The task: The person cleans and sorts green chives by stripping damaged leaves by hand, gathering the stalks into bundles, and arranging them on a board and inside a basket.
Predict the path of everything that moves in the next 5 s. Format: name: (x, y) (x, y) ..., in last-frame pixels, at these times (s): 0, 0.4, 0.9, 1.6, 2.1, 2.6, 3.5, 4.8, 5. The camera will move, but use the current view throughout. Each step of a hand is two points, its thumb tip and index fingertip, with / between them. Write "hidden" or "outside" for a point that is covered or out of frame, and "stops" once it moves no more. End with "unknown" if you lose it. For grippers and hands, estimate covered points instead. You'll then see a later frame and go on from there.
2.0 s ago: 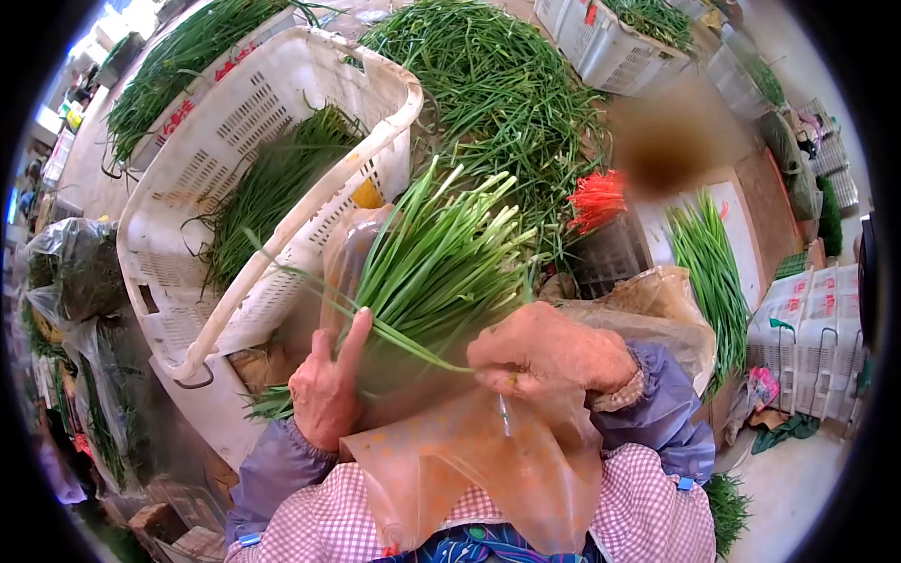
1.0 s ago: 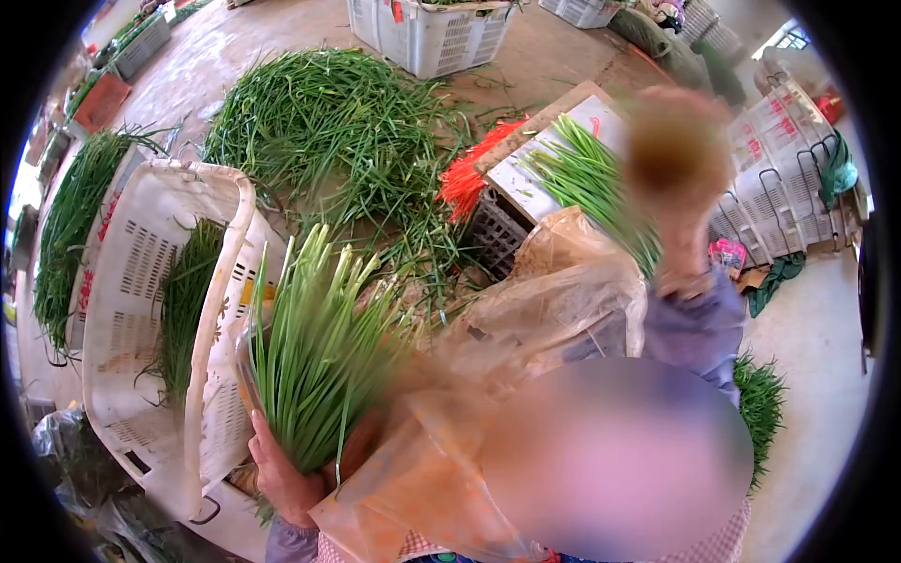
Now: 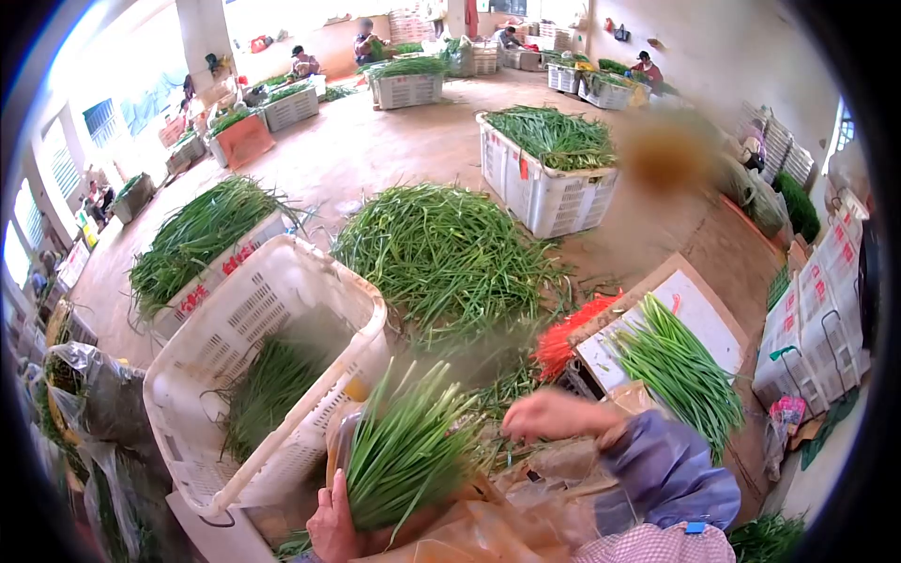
bunch of cleaned green chives: (401, 453) (397, 454) (401, 479) (401, 486) (423, 482) (436, 487) (427, 489) (427, 483) (430, 480)
left hand: (354, 519)/(335, 472) (357, 526)/(332, 480) outside/(341, 514) (401, 473)/(379, 419) (440, 490)/(420, 428) (433, 511)/(448, 460) (419, 511)/(433, 469) (429, 512)/(428, 467) (435, 516)/(432, 466)
right hand: (517, 424)/(514, 429) (444, 477)/(438, 474) (459, 442)/(424, 443) (458, 434)/(424, 429) (453, 443)/(434, 427) (520, 399)/(474, 391) (519, 377)/(514, 378) (492, 383)/(493, 362) (424, 428)/(424, 429)

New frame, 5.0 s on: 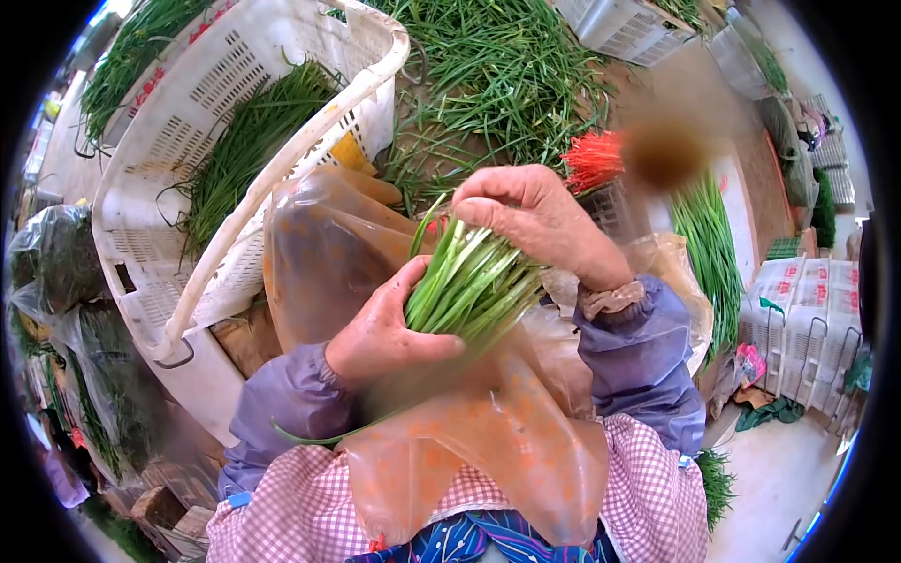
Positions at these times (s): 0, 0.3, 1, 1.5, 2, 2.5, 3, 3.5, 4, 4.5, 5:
bunch of cleaned green chives: (462, 291) (466, 298) (448, 308) (466, 317) (457, 312) (454, 301) (595, 193) (610, 218) (654, 263) (667, 272) (665, 281)
left hand: (464, 351)/(459, 267) (464, 358)/(464, 272) (448, 352)/(443, 279) (457, 366)/(467, 266) (453, 351)/(458, 262) (477, 347)/(476, 263) (419, 326)/(446, 241) (486, 206)/(500, 179) (661, 232)/(654, 143) (538, 210)/(539, 212) (558, 241)/(556, 228)
right hand: (470, 205)/(465, 207) (499, 181)/(490, 202) (482, 261)/(469, 262) (540, 225)/(512, 235) (624, 197)/(576, 153) (457, 243)/(463, 189) (744, 127)/(745, 115) (748, 175)/(750, 156) (723, 200)/(724, 176) (783, 276)/(784, 246) (782, 286)/(783, 253)

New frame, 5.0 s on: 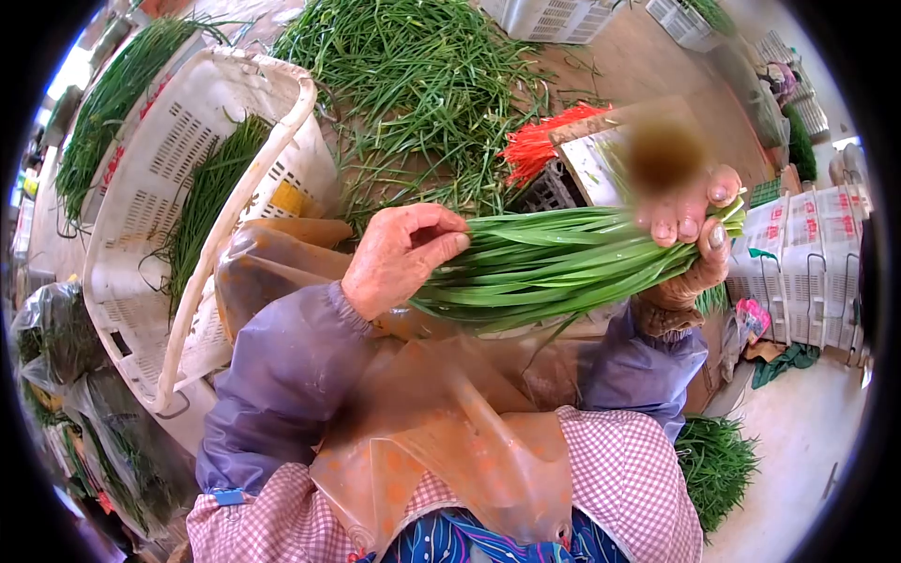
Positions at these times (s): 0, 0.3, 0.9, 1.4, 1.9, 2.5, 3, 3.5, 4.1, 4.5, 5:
bunch of cleaned green chives: (563, 263) (569, 245) (563, 252) (559, 236) (496, 295) (540, 245) (647, 205) (640, 212) (645, 215) (645, 214) (643, 206)
flat chive leaf: hidden (499, 174) (590, 97) hidden hidden hidden hidden hidden hidden hidden hidden
left hand: (460, 245)/(459, 233) (411, 163)/(425, 155) outside/(532, 4) (556, 270)/(543, 129) (507, 251)/(486, 186) (566, 230)/(564, 174) (657, 215)/(660, 193) (654, 219)/(656, 198) (654, 219)/(656, 198) (652, 219)/(654, 196) (655, 207)/(654, 182)
right hand: (722, 233)/(718, 192) (666, 195)/(667, 175) (585, 191)/(595, 176) (547, 174)/(567, 146) (481, 208)/(513, 147) (724, 279)/(726, 273) (694, 326)/(701, 315) (692, 325)/(691, 326) (698, 294)/(695, 295) (697, 288)/(692, 293) (749, 327)/(748, 323)

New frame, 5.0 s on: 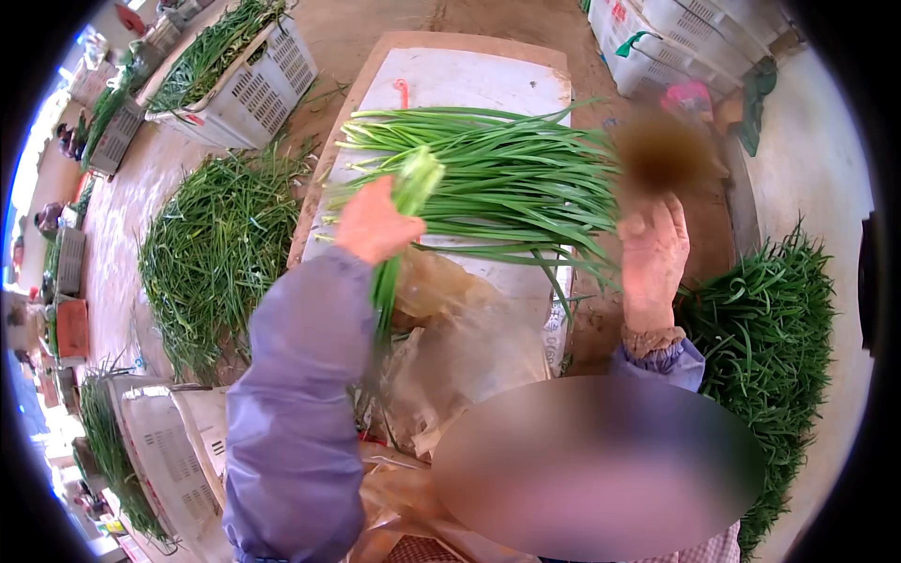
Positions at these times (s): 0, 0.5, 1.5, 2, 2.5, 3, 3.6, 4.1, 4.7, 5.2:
bunch of cleaned green chives: (400, 232) (157, 344) (650, 110) (533, 117) (454, 163) (436, 171) (436, 163) (462, 173) stops
left hand: (406, 221)/(391, 188) (148, 306)/(129, 266) (325, 189)/(333, 173) (339, 171)/(343, 159) (355, 268)/(351, 267) (351, 240)/(349, 235) (346, 201)/(341, 188) (339, 207)/(335, 195) (338, 234)/(334, 231) (363, 212)/(375, 206)
right hand: (664, 195)/(657, 194) (298, 359)/(267, 309) (620, 121)/(590, 103) (505, 149)/(483, 73) (448, 187)/(419, 125) (433, 225)/(408, 141) (420, 179)/(408, 136) (413, 199)/(404, 138) (430, 216)/(405, 136) (399, 223)/(376, 144)

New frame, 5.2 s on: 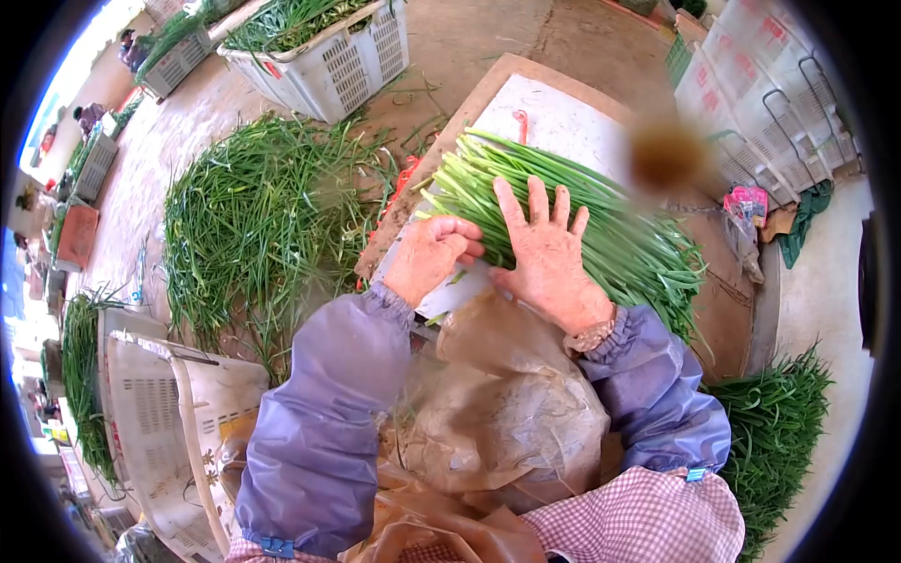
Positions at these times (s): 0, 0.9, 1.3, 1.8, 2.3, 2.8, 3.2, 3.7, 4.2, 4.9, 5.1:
left hand: (467, 243)/(478, 240) (466, 216)/(475, 190) (475, 195)/(468, 180) (430, 156)/(419, 163) (570, 225)/(577, 201) (583, 199)/(584, 174) (577, 206)/(580, 182) (576, 206)/(580, 183) (585, 208)/(582, 185) unknown
right hand: (499, 266)/(508, 179) (514, 291)/(511, 210) (510, 293)/(502, 221) (505, 275)/(535, 196) (665, 242)/(668, 239) (673, 234)/(671, 229) (669, 224)/(664, 221) (666, 225)/(670, 225) (738, 229)/(737, 221) outside (135, 320)/(140, 310)

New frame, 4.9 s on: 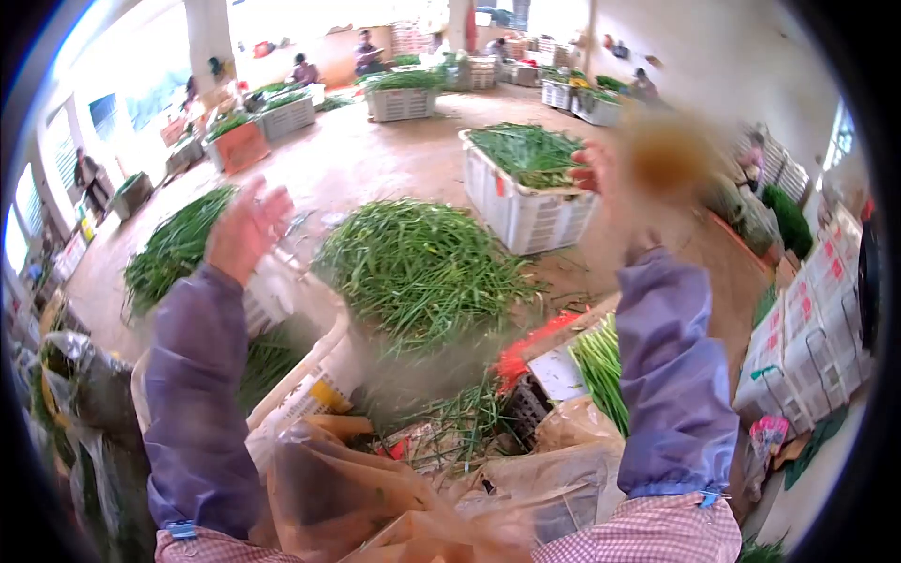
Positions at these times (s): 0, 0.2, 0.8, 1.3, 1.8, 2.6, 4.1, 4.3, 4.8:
bunch of untrimmed green chives: hidden hidden (302, 406) (302, 406) (295, 423) (277, 394) (320, 368) (326, 365) (347, 327)
left hand: (251, 190)/(270, 179) (212, 285)/(212, 260) (196, 394)/(193, 385) (145, 378)/(141, 366) (137, 380)/(133, 369) (213, 420)/(205, 409) (253, 363)/(245, 343) (269, 370)/(246, 348) (280, 430)/(274, 399)
right hand: (582, 153)/(575, 154) (440, 273)/(435, 270) (287, 350)/(284, 350) (246, 421)/(227, 400) (252, 427)/(227, 400) (235, 374)/(230, 364) (236, 342)/(237, 337) (240, 338)/(242, 333) (271, 242)/(270, 243)

